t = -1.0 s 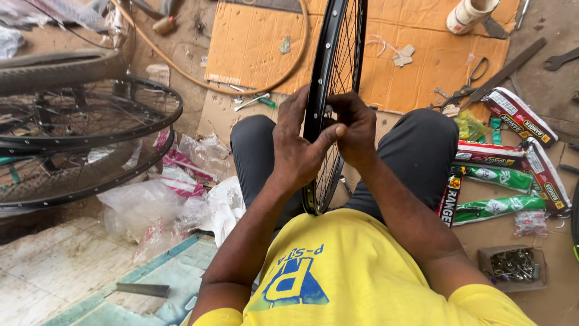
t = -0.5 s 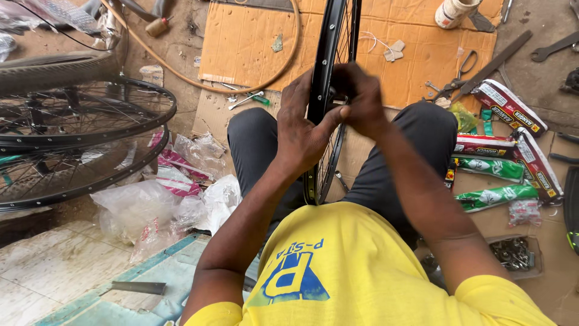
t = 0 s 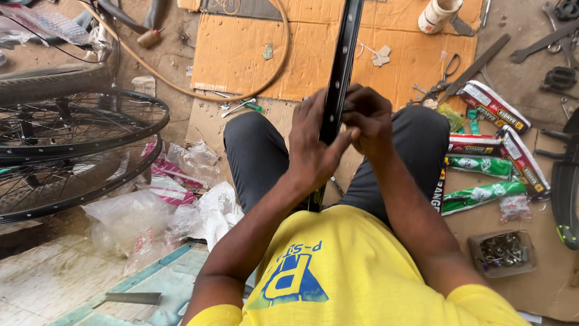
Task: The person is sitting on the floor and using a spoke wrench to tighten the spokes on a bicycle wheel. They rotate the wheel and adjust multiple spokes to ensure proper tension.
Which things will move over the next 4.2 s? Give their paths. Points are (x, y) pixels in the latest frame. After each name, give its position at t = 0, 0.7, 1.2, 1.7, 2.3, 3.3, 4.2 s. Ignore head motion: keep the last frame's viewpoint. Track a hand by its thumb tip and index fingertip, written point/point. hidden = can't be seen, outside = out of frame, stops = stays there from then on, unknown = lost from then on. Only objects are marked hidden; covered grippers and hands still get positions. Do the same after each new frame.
black spoked bicycle wheel: (337, 91) (334, 79) (334, 76) (329, 78) (335, 79) (327, 82) (324, 81)
left hand: (353, 133)/(327, 88) (354, 125)/(324, 80) (354, 113)/(327, 72) (347, 131)/(317, 87) (356, 122)/(325, 79) (346, 123)/(315, 85) (342, 132)/(308, 92)
right hand: (346, 112)/(347, 100) (349, 119)/(330, 101) (336, 124)/(338, 117) (337, 114)/(334, 103) (324, 122)/(329, 108) (331, 126)/(326, 107) (329, 121)/(326, 109)

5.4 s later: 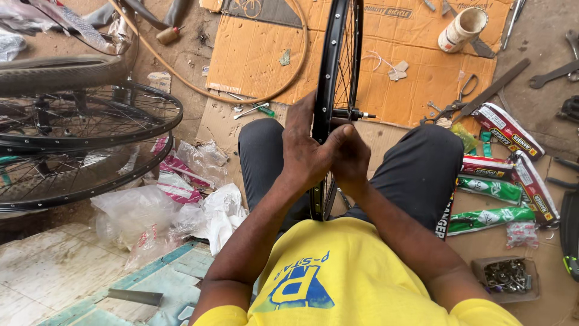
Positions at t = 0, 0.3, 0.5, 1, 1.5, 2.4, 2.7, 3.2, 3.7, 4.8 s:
black spoked bicycle wheel: (336, 100) (339, 100) (335, 98) (334, 98) (339, 96) (341, 101) (339, 100) (341, 108) (344, 113) (337, 112)
left hand: (351, 129)/(319, 89) (361, 145)/(325, 93) (358, 151)/(322, 98) (358, 146)/(320, 96) (361, 130)/(329, 81) (365, 146)/(327, 90) (365, 148)/(329, 92) (358, 132)/(329, 89) (358, 141)/(329, 95) (357, 134)/(330, 93)
right hand: (330, 142)/(333, 124) (355, 125)/(360, 116) (344, 117)/(348, 102) (346, 101)/(339, 87) (343, 122)/(345, 103) (343, 119)/(334, 96) (327, 120)/(345, 113) (349, 130)/(352, 121) (348, 124)/(338, 115) (344, 133)/(346, 127)

